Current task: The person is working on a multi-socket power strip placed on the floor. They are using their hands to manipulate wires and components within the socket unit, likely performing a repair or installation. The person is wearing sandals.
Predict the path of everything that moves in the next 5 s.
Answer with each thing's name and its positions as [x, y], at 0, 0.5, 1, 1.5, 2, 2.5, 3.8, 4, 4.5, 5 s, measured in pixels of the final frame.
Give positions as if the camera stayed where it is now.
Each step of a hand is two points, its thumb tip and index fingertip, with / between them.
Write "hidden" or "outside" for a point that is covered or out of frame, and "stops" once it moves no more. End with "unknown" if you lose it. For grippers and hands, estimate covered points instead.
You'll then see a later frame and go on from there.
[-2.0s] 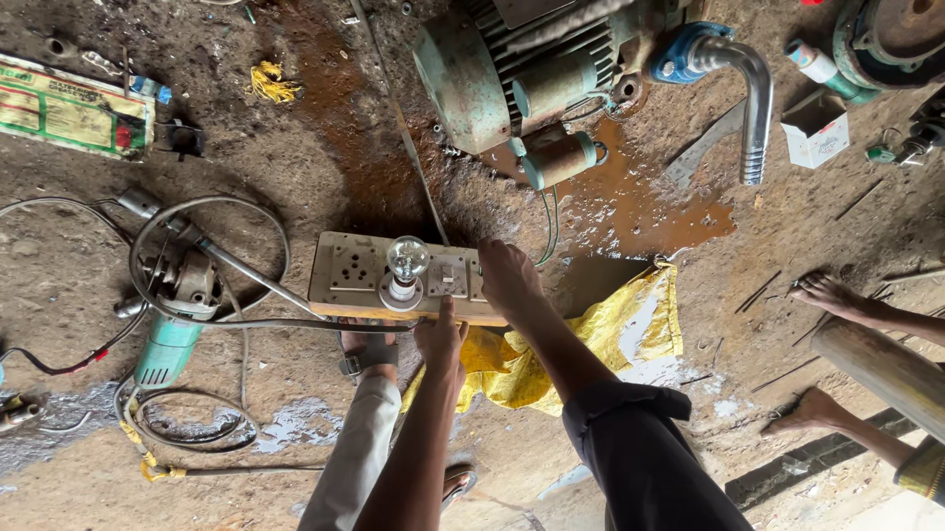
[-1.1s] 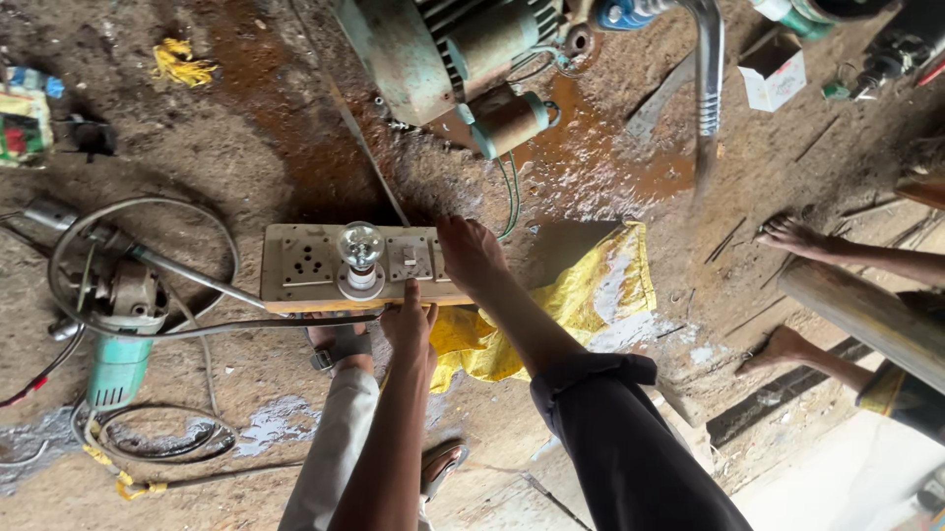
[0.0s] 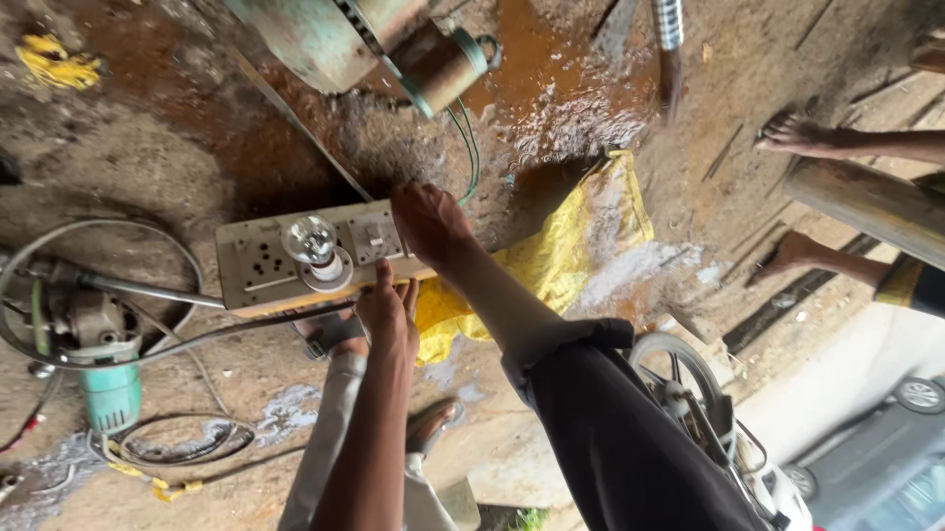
wooden socket board with light bulb: [326, 258] [322, 263] [325, 259] [342, 259] [345, 259] [341, 256] [338, 262] [338, 249] [344, 258] [340, 236]
right hand: [403, 220]/[403, 210] [399, 219]/[403, 212] [403, 216]/[393, 196] [401, 214]/[406, 214] [406, 213]/[407, 211] [417, 213]/[415, 214] [426, 211]/[412, 204] [418, 205]/[407, 191] [412, 205]/[399, 189] [423, 200]/[416, 191]

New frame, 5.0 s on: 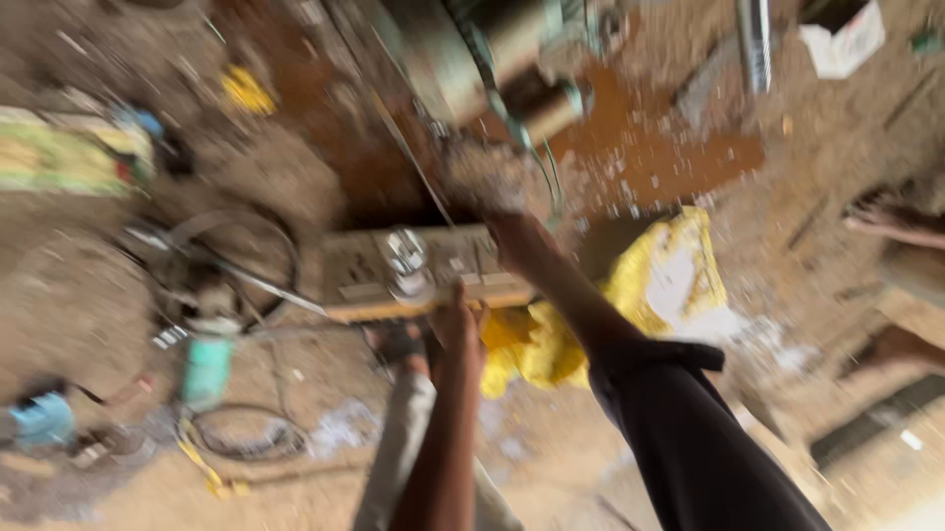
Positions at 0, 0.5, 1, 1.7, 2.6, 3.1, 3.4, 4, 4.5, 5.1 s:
wooden socket board with light bulb: [424, 271] [425, 286] [430, 278] [421, 285] [420, 285] [437, 301] [428, 295] stops
pair of thin green wires: [554, 186] [537, 204] [549, 194] [537, 188] [539, 192] [551, 228] [536, 210] stops
left hand: [459, 289]/[461, 302] [450, 300]/[445, 305] [457, 291]/[452, 296] [458, 292]/[452, 295] [453, 298]/[446, 309] [460, 314]/[453, 317] [452, 311]/[448, 313] [456, 305]/[458, 312] stops
right hand: [497, 235]/[491, 228] [488, 258]/[484, 250] [492, 245]/[491, 240] [493, 243]/[485, 238] [494, 249]/[486, 238] [491, 275]/[495, 276] [488, 265]/[487, 260] [485, 255]/[484, 251] stops

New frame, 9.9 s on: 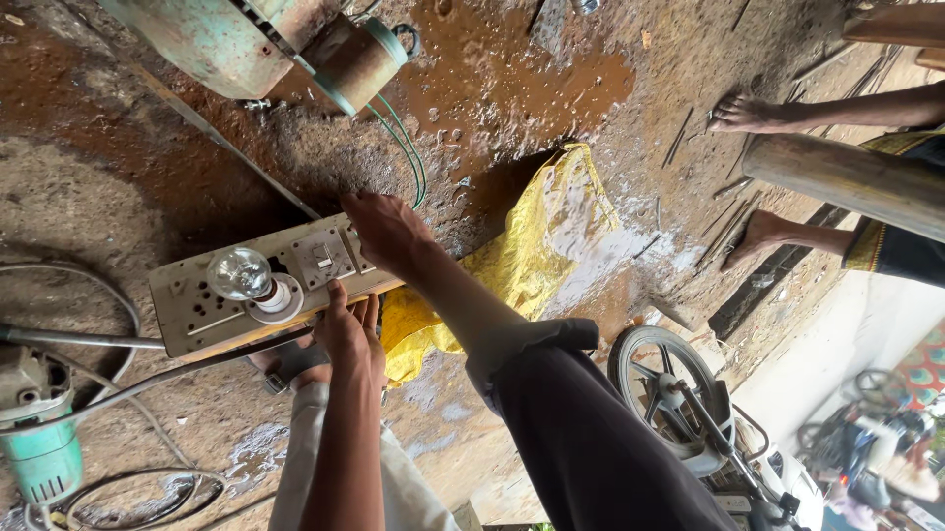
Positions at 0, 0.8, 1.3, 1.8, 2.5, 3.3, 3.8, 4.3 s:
wooden socket board with light bulb: [276, 283] [317, 267] [305, 282] [305, 277] [313, 277] [316, 272] [321, 273] [314, 271]
pair of thin green wires: [412, 156] [422, 162] [429, 166] [433, 158] [443, 172] [426, 162] stops
left hand: [332, 285]/[339, 285] [364, 275]/[368, 273] [355, 284]/[364, 279] [354, 279]/[358, 280] [353, 280]/[359, 289] [357, 276]/[354, 282] [360, 275]/[361, 282] [358, 276]/[347, 297]
right hand: [369, 226]/[354, 216] [399, 210]/[388, 204] [382, 224]/[369, 212] [388, 221]/[375, 212] [374, 226]/[369, 214] [367, 220]/[376, 225] stops

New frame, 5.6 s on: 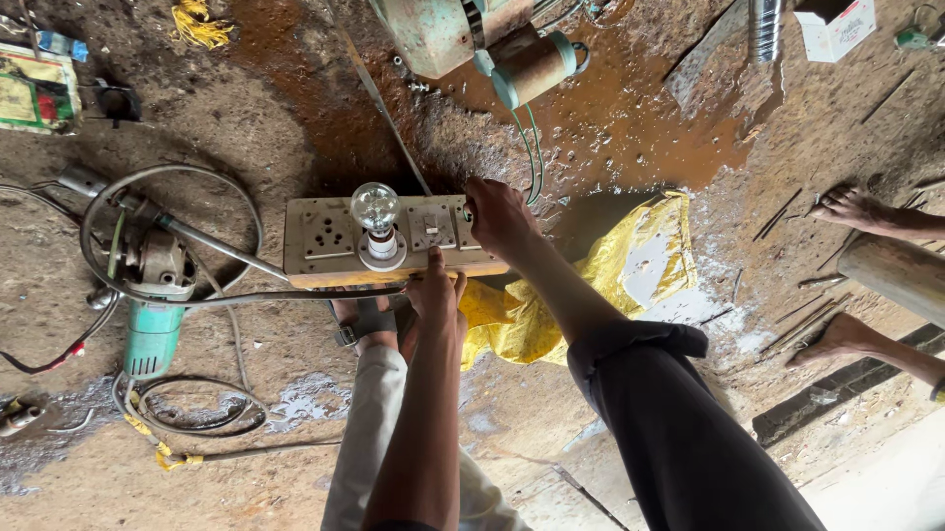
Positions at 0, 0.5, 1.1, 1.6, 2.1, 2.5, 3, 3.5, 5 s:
wooden socket board with light bulb: [396, 240] [396, 243] [409, 253] [391, 259] [411, 252] [408, 252] [405, 253] [408, 239] [403, 240]
pair of thin green wires: [533, 156] [534, 156] [534, 181] [537, 178] [540, 174] [530, 174] [545, 177] [555, 171] [543, 159]
left hand: [435, 249]/[433, 255] [437, 250]/[425, 261] [427, 263]/[412, 275] [420, 269]/[399, 274] [451, 265]/[443, 268] [449, 266]/[440, 269] [444, 268]/[430, 275] [450, 259]/[430, 263] [448, 253]/[434, 258]
right hand: [470, 202]/[472, 201] [470, 201]/[474, 202] [473, 226]/[474, 224] [457, 230]/[453, 223] [477, 223]/[482, 224] [483, 228]/[486, 221] [488, 221]/[487, 218] [496, 213]/[494, 209] [489, 209]/[487, 206]

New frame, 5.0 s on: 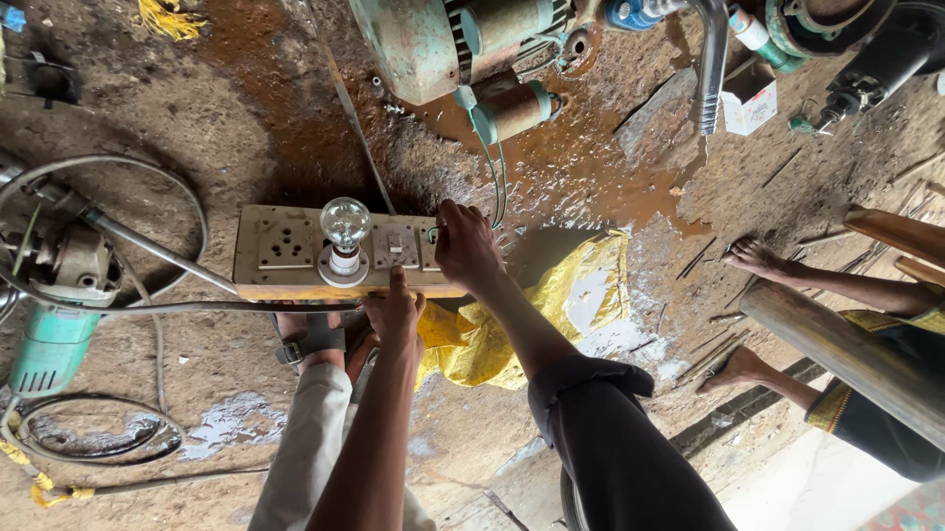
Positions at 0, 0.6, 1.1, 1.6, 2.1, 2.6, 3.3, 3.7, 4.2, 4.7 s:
wooden socket board with light bulb: [353, 255] [352, 254] [352, 253] [351, 254] [350, 253] [344, 253] [320, 252] [305, 253] [298, 248] [300, 263]
pair of thin green wires: [499, 181] [499, 182] [499, 183] [498, 182] [499, 180] [496, 181] [483, 188] [469, 186] [475, 171] [458, 156]
left hand: [401, 270]/[384, 274] [401, 268]/[387, 273] [401, 268]/[385, 274] [400, 267]/[389, 272] [400, 267]/[384, 272] [394, 267]/[381, 271] [368, 263]/[353, 271] [351, 265]/[343, 275] [354, 259]/[346, 262] [359, 260]/[354, 271]
right hand: [444, 227]/[443, 224] [444, 226]/[443, 222] [445, 226]/[444, 221] [442, 226]/[443, 220] [443, 226]/[442, 220] [440, 228]/[440, 220] [425, 229]/[422, 216] [410, 222]/[407, 217] [414, 221]/[408, 194] [405, 222]/[406, 207]

